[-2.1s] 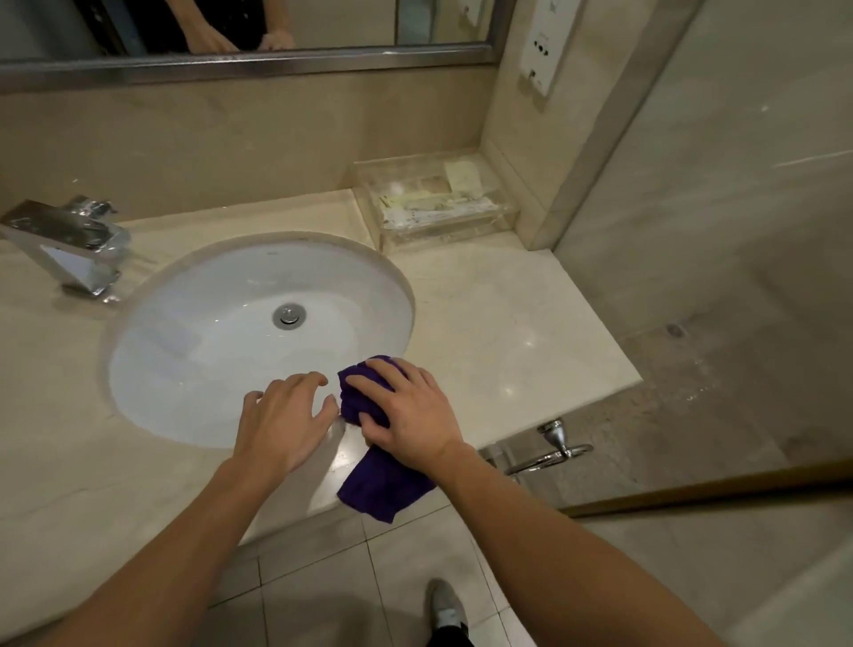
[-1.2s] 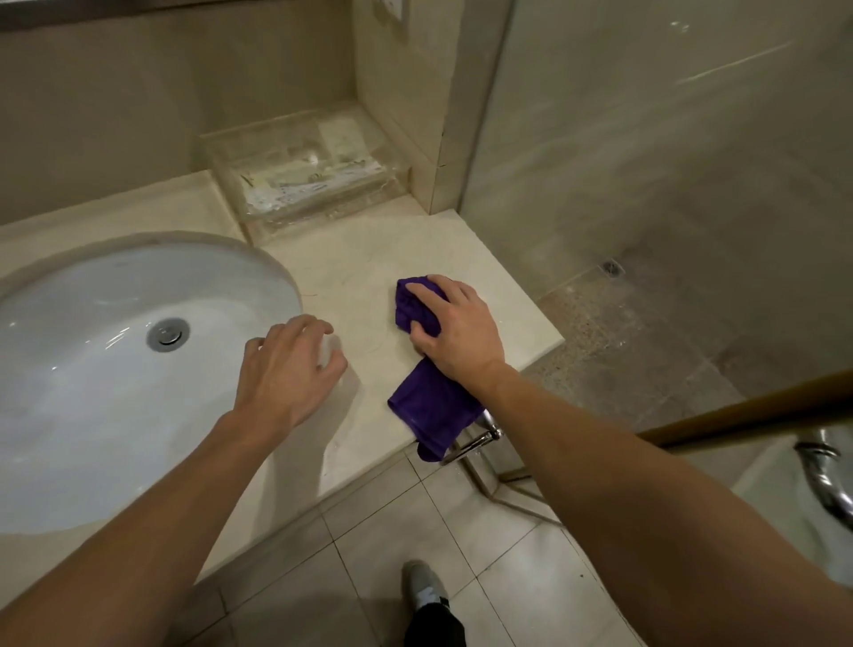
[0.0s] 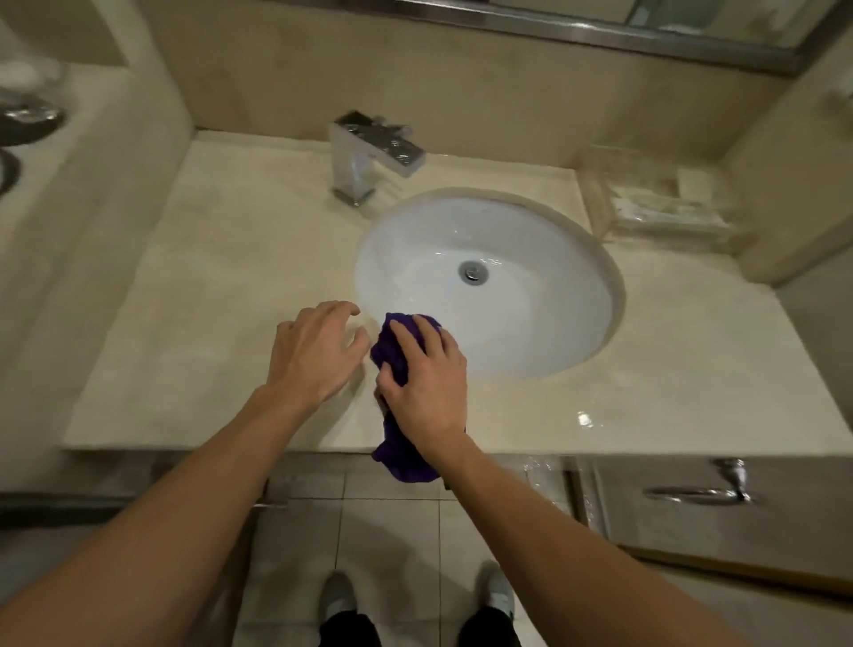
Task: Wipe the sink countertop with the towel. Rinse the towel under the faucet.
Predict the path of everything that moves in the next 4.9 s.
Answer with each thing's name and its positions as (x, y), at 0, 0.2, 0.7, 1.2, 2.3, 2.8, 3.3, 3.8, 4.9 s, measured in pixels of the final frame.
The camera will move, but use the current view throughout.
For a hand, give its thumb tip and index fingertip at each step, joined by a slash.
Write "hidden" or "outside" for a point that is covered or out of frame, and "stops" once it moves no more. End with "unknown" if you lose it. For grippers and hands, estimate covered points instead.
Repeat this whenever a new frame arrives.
purple towel: (404, 398) (350, 397) (335, 389) (361, 378) (490, 165) (486, 208) (447, 270) (447, 270) (435, 234)
left hand: (359, 328)/(354, 311) (304, 332)/(299, 314) (270, 321)/(267, 300) (351, 307)/(340, 268) (495, 32)/(505, 18) (487, 112)/(501, 122) (421, 200)/(417, 207) (399, 231)/(408, 226) (405, 229)/(408, 232)
right hand: (388, 363)/(398, 323) (318, 361)/(327, 318) (292, 323)/(289, 276) (364, 280)/(365, 259) (524, 98)/(509, 70) (515, 143)/(520, 135) (447, 120)/(450, 123) (406, 89)/(401, 131) (454, 215)/(449, 225)

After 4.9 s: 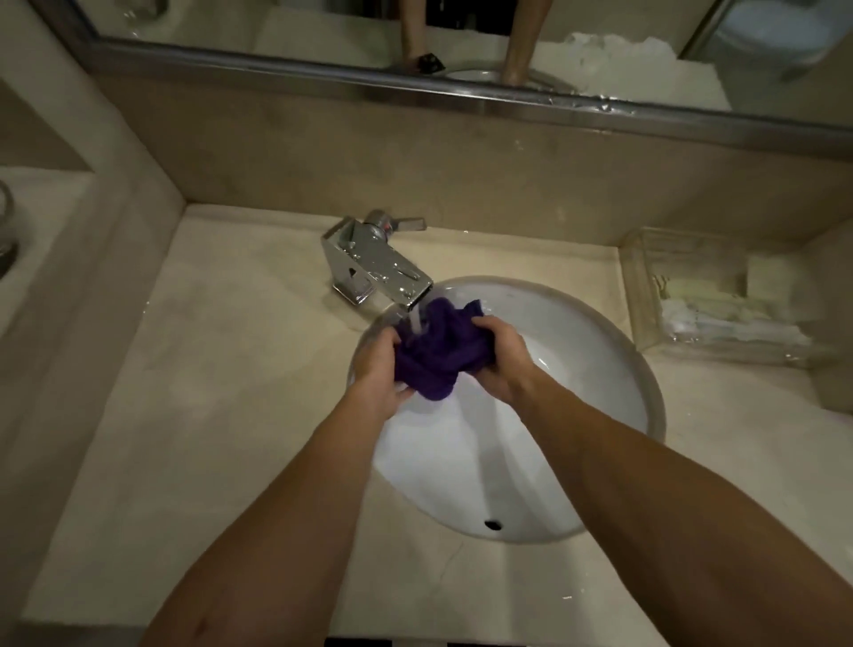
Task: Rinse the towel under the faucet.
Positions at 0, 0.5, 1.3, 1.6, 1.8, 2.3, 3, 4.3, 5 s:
purple towel: (441, 348) (445, 372) (433, 370) (432, 366) (429, 375) (425, 383) (434, 377) (425, 380) (421, 385)
left hand: (406, 341)/(411, 338) (392, 339)/(416, 356) (419, 331)/(426, 345) (408, 332)/(418, 338) (408, 341)/(430, 354) (409, 345)/(426, 360) (418, 343)/(436, 352) (412, 341)/(430, 353) (411, 342)/(427, 350)
right hand: (465, 322)/(459, 325) (460, 338)/(463, 345) (436, 345)/(438, 347) (432, 342)/(426, 349) (426, 341)/(406, 356) (422, 339)/(401, 357) (427, 332)/(405, 344) (421, 341)/(402, 352) (422, 341)/(404, 353)

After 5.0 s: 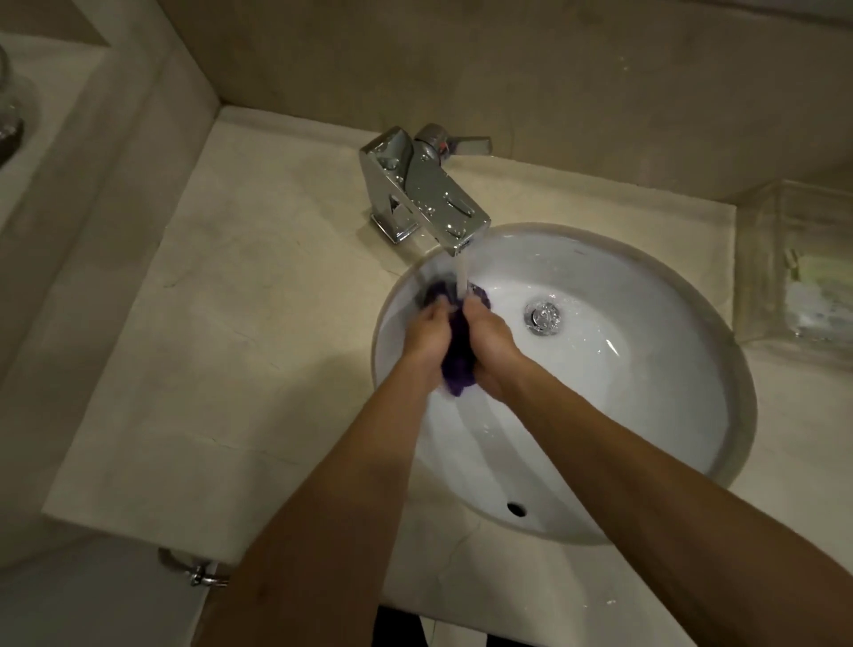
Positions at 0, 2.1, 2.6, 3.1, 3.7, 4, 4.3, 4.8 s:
purple towel: (458, 344) hidden (476, 328) (483, 336) (491, 318) (473, 314) (470, 322) (467, 326)

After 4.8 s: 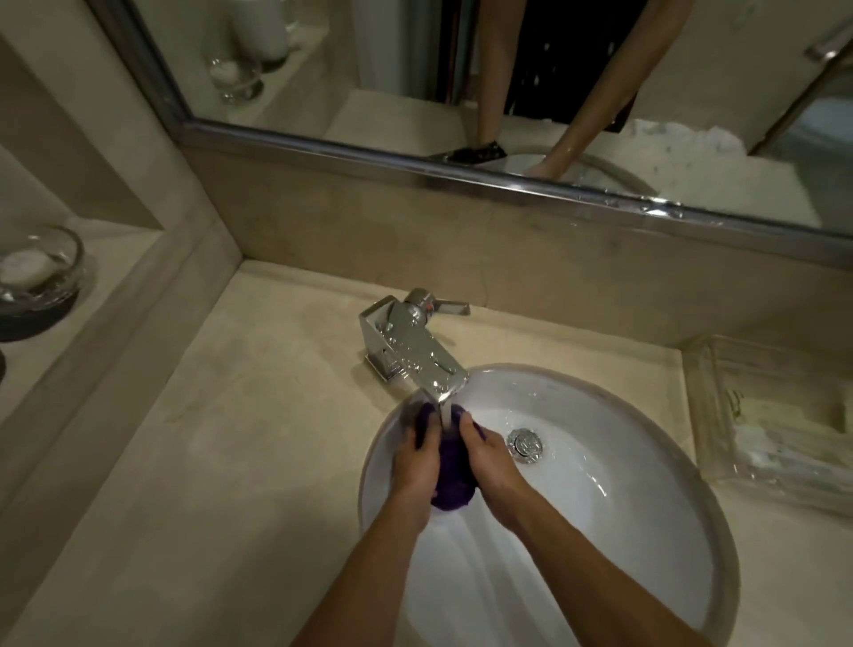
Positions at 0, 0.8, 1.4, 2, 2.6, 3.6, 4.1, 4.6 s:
purple towel: (452, 460) (456, 467) (438, 463) (442, 464) (446, 470) (451, 485) (446, 477) (442, 479)
left hand: (436, 411)/(432, 415) (446, 400)/(455, 416) (442, 403)/(454, 427) (435, 402)/(450, 415) (440, 406)/(453, 423) (446, 411)/(457, 432) (439, 404)/(454, 423) (447, 409)/(456, 422)
right hand: (460, 413)/(439, 430) (453, 401)/(435, 423) (454, 418)/(430, 431) (452, 406)/(432, 422) (450, 405)/(429, 422) (449, 408)/(429, 426) (447, 397)/(424, 422) (452, 400)/(429, 416)

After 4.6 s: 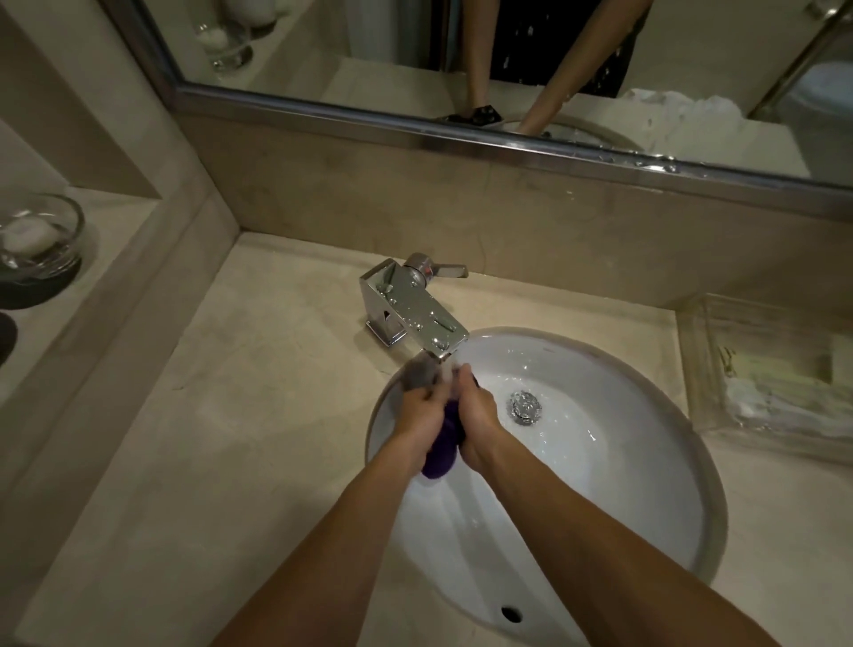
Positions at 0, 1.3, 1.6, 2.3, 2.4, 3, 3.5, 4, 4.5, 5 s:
purple towel: (444, 438) (448, 432) (436, 424) (479, 425) (487, 422) (477, 434) (471, 428) (471, 430) (461, 435) (468, 425)
left hand: (447, 371)/(456, 384) (445, 368)/(455, 387) (441, 358)/(455, 378) (459, 457)/(436, 389) (474, 451)/(457, 404) (481, 406)/(474, 415) (470, 368)/(464, 381) (486, 372)/(470, 381) (480, 377)/(472, 375) (478, 379)/(452, 382)
right hand: (452, 362)/(430, 379) (450, 369)/(430, 388) (451, 370)/(432, 389) (477, 393)/(472, 388) (496, 393)/(488, 394) (456, 469)/(457, 414) (461, 418)/(455, 423) (447, 443)/(452, 426) (445, 432)/(441, 427) (446, 451)/(453, 407)

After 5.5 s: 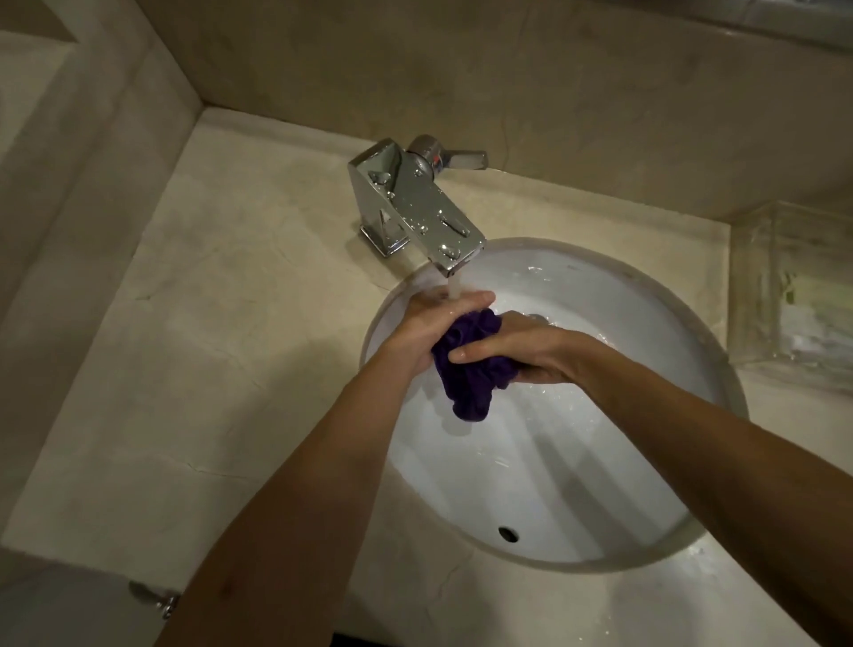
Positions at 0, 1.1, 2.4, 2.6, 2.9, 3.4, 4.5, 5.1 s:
purple towel: (473, 362) (468, 364) (485, 351) (479, 359) (470, 364) (481, 344) (475, 360) (469, 357)
left hand: (497, 297)/(480, 300) (469, 315)/(467, 316) (474, 302)/(485, 307) (487, 300)/(479, 293) (463, 313)/(449, 310) (476, 294)/(467, 293) (480, 317)/(465, 309) (464, 314)/(462, 316)
right hand: (450, 364)/(454, 357) (442, 374)/(453, 347) (465, 364)/(464, 359) (458, 362)/(456, 357) (445, 375)/(458, 348) (465, 352)/(457, 349) (455, 387)/(472, 363) (458, 351)/(477, 306)

